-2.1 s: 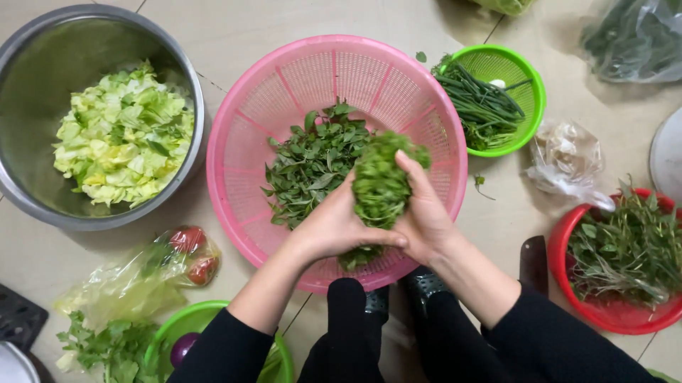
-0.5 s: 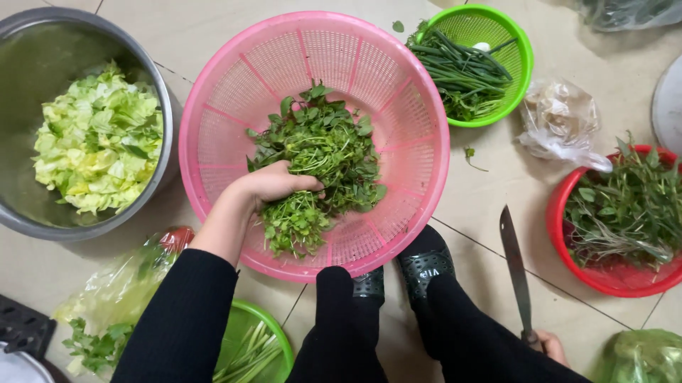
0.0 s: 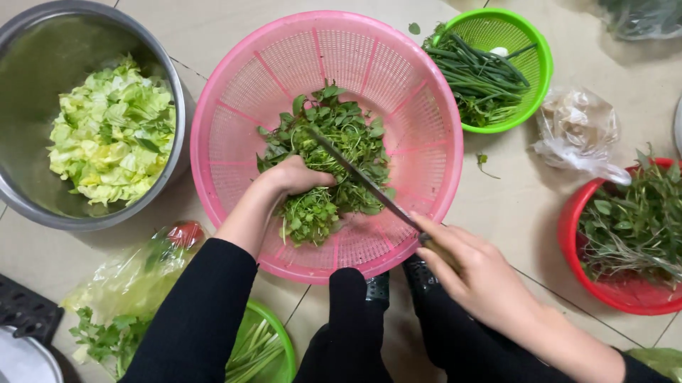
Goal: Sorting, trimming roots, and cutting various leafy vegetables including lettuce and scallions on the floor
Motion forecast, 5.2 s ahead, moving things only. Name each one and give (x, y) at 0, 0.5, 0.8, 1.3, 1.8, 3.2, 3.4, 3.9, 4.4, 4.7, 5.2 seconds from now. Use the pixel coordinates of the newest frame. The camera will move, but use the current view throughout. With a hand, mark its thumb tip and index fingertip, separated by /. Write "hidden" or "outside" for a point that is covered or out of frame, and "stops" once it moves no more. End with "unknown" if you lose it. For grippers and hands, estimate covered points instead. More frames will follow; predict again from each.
large knife with wooden handle: (382, 198) (365, 202) (358, 199) (351, 210) (346, 211) (417, 191) (438, 185) (432, 152) (381, 9) (361, 94) (399, 158)
large pink plastic colander: (326, 147) (326, 147) (326, 147) (326, 147) (326, 147) (326, 147) (326, 147) (324, 129) outside outside outside
large stainless steel bowl: (81, 115) (81, 115) (81, 115) (81, 115) (81, 115) (81, 115) (81, 115) (81, 115) (81, 115) (82, 106) (261, 167)
bunch of cilantro: (318, 189) (314, 194) (305, 197) (303, 206) (308, 214) (263, 219) (231, 215) (122, 213) (64, 151) (162, 144) (302, 185)
pile of chopped lettuce: (112, 133) (112, 133) (112, 133) (112, 133) (112, 133) (112, 133) (112, 133) (112, 133) (112, 133) (71, 118) (225, 170)
left hand: (329, 186)/(319, 186) (322, 198)/(302, 183) (312, 186)/(313, 193) (315, 199)/(299, 196) (325, 201)/(309, 199) (264, 207)/(274, 200) (226, 208)/(235, 186) (97, 215)/(105, 149) (62, 131)/(78, 118) (165, 131)/(165, 125) (309, 176)/(318, 172)
right hand: (426, 258)/(413, 214) (404, 251)/(389, 214) (402, 249)/(385, 212) (399, 259)/(379, 220) (376, 248)/(367, 218) (448, 268)/(446, 247) (450, 251)/(455, 232) (425, 209)/(430, 195) (381, 66)/(399, 53) (368, 148)/(378, 129) (396, 202)/(410, 198)

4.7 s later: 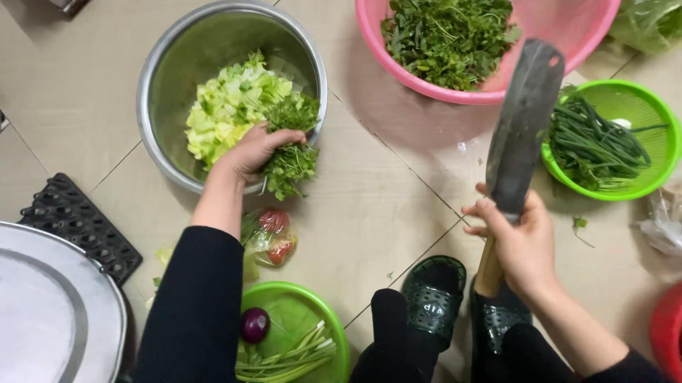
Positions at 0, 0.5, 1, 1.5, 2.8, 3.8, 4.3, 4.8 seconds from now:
large knife with wooden handle: (515, 160) (513, 222) (531, 206) (496, 216) (418, 243) (393, 236) (385, 234) (391, 235)
large stainless steel bowl: (231, 98) (363, 190) (387, 202) stops
bunch of cilantro: (290, 147) (415, 220) (361, 217) (367, 213) (365, 211) (359, 205) (354, 205) (351, 208)
pile of chopped lettuce: (234, 109) (346, 186) (405, 210) stops
left hand: (301, 138)/(293, 132) (429, 214)/(429, 212) (374, 231)/(368, 208) (389, 216)/(390, 194) (359, 228)/(343, 190) (349, 215)/(347, 214) (344, 223)/(339, 215) (350, 224)/(337, 213)
right hand: (482, 204)/(494, 189) (486, 261)/(500, 262) (497, 252)/(511, 250) (476, 264)/(487, 261) (444, 290)/(443, 272) (417, 271)/(413, 261) (410, 271)/(406, 263) (415, 272)/(411, 259)

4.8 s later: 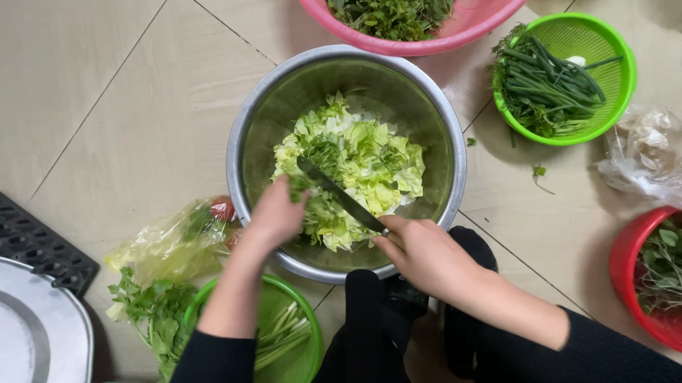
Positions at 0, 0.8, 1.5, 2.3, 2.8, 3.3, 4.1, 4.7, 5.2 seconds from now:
large knife with wooden handle: (352, 205) (379, 203) (361, 209) (357, 205) (434, 156) (534, 181) (546, 230) (561, 268) (561, 268)
bunch of cilantro: (309, 181) (332, 186) (327, 182) (330, 181) (350, 179) (373, 199) (368, 242) (368, 242) (386, 202)
pile of chopped lettuce: (354, 172) (354, 172) (354, 172) (354, 172) (354, 172) (354, 172) (354, 172) (354, 172) (389, 198)
left hand: (309, 199)/(296, 189) (339, 198)/(286, 124) (306, 189)/(302, 187) (318, 202)/(319, 196) (352, 189)/(338, 131) (350, 185)/(333, 167) (329, 222)/(318, 180) (385, 218)/(325, 167) (379, 199)/(362, 160)
right hand: (381, 242)/(378, 227) (404, 249)/(401, 225) (403, 257)/(399, 232) (384, 240)/(379, 223) (463, 227)/(452, 201) (534, 259)/(536, 232) (526, 268)/(537, 246) (452, 210)/(465, 181) (405, 201)/(407, 152)

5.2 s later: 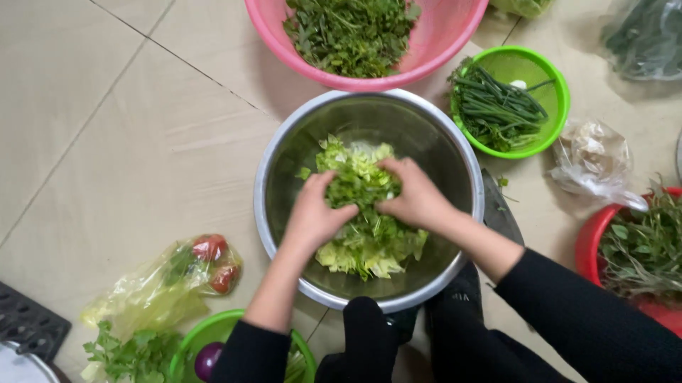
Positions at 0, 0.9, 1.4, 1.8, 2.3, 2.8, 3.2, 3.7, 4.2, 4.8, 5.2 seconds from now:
pile of chopped lettuce: (364, 211) (377, 201) (403, 181) (378, 196) (381, 182) (406, 199) (372, 207) (378, 206) (379, 211) (374, 197) (367, 203)
left hand: (356, 214)/(336, 180) (359, 217)/(317, 190) (363, 239)/(340, 222) (335, 184)/(306, 157) (365, 179)/(354, 161) (324, 207)/(332, 169) (358, 220)/(307, 209) (332, 220)/(329, 215) (339, 218)/(289, 210) (362, 239)/(339, 207) (353, 213)/(339, 175)
right hand: (379, 214)/(376, 170) (375, 219)/(397, 174) (391, 217)/(395, 183) (388, 157)/(398, 133) (358, 166)/(364, 154) (427, 200)/(385, 137) (380, 201)/(408, 192) (387, 225)/(390, 195) (396, 202)/(426, 166) (378, 239)/(388, 188) (382, 204)/(390, 170)

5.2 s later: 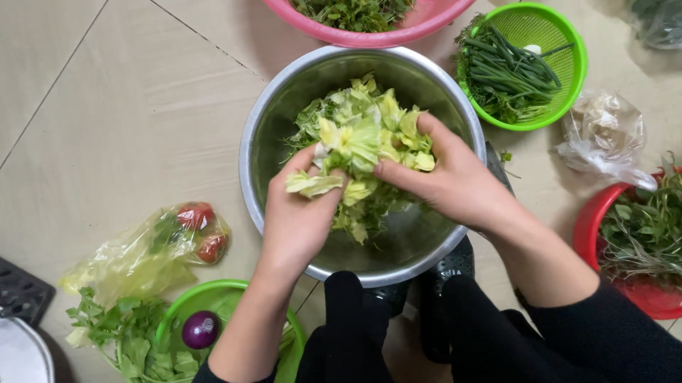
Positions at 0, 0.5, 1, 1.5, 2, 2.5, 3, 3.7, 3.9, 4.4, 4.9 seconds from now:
pile of chopped lettuce: (360, 154) (357, 156) (361, 161) (357, 159) (351, 157) (358, 156) (358, 160) (360, 169) (361, 170) (359, 166) (370, 149)
left hand: (346, 183)/(332, 141) (338, 176)/(288, 148) (343, 182)/(330, 172) (345, 191)/(329, 175) (345, 173)/(318, 184) (343, 175)/(331, 176) (317, 173)/(291, 156) (351, 152)/(344, 159) (341, 144)/(323, 161) (342, 115)/(338, 103) (375, 171)/(357, 139)
right hand: (378, 173)/(388, 137) (391, 139)/(417, 106) (379, 191)/(386, 152) (397, 174)/(378, 123) (377, 166)/(398, 171) (368, 163)/(381, 135) (390, 131)/(400, 78) (371, 149)/(388, 152) (396, 152)/(403, 139) (357, 118)/(353, 93) (415, 154)/(380, 107)

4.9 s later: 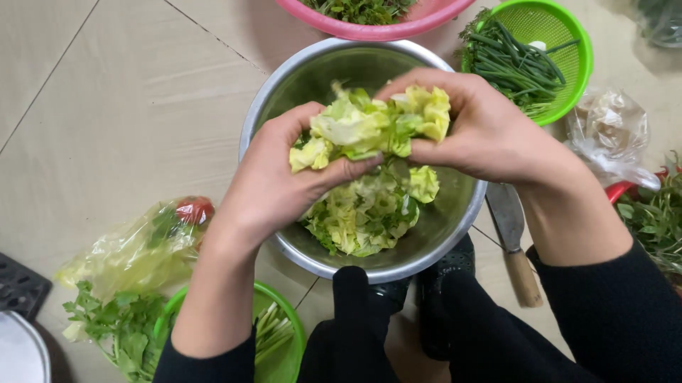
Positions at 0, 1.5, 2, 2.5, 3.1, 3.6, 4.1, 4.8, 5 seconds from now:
pile of chopped lettuce: (368, 149) (353, 165) (357, 155) (361, 155) (358, 155) (356, 165) (353, 161) (356, 163) (358, 164)
left hand: (372, 172)/(355, 139) (334, 185)/(317, 178) (347, 176)/(335, 197) (351, 204)/(333, 186) (335, 209)/(330, 202) (334, 223)/(327, 192) (313, 209)/(310, 194) (310, 231)/(288, 196) (316, 251)/(286, 238)
right hand: (414, 155)/(378, 107) (402, 201)/(398, 151) (368, 161)/(385, 184) (397, 188)/(406, 149) (421, 156)/(416, 132) (415, 182)/(416, 167) (363, 211)/(344, 192) (390, 204)/(370, 180) (427, 194)/(422, 154)

